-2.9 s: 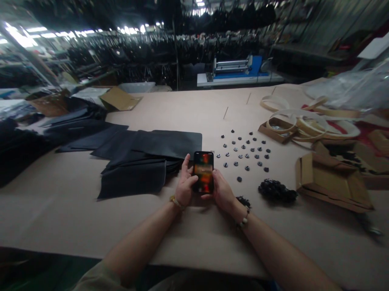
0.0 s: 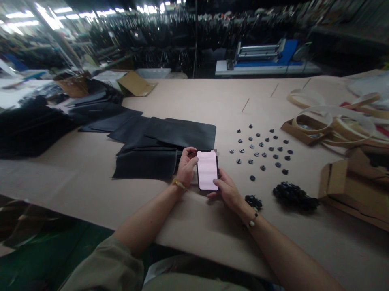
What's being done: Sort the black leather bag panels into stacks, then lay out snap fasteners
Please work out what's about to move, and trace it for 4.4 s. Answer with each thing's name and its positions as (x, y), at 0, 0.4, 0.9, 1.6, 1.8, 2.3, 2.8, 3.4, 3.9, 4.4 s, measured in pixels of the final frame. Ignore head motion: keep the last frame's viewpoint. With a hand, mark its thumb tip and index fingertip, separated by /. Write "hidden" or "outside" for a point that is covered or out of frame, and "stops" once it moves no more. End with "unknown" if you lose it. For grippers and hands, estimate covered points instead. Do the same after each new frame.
left hand: (199, 158)/(196, 151) (202, 161)/(199, 149) (198, 155)/(197, 151) (206, 160)/(197, 151) (205, 160)/(198, 150) (212, 173)/(202, 145) (215, 179)/(202, 146) (213, 179)/(202, 145) (213, 175)/(202, 145) (214, 179)/(202, 145)

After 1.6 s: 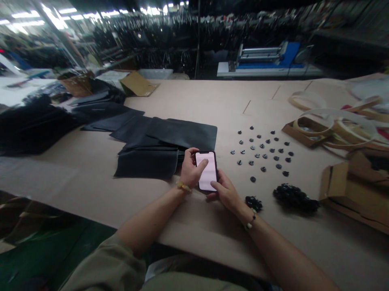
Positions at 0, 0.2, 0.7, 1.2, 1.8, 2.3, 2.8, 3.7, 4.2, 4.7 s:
black smartphone: (207, 171) (207, 171) (214, 168) stops
left hand: (207, 160)/(198, 151) (206, 160)/(200, 150) (213, 173)/(203, 145) (216, 179)/(203, 146) (214, 179)/(204, 146) (214, 175)/(204, 146) (215, 179)/(204, 146) (211, 176)/(204, 146) stops

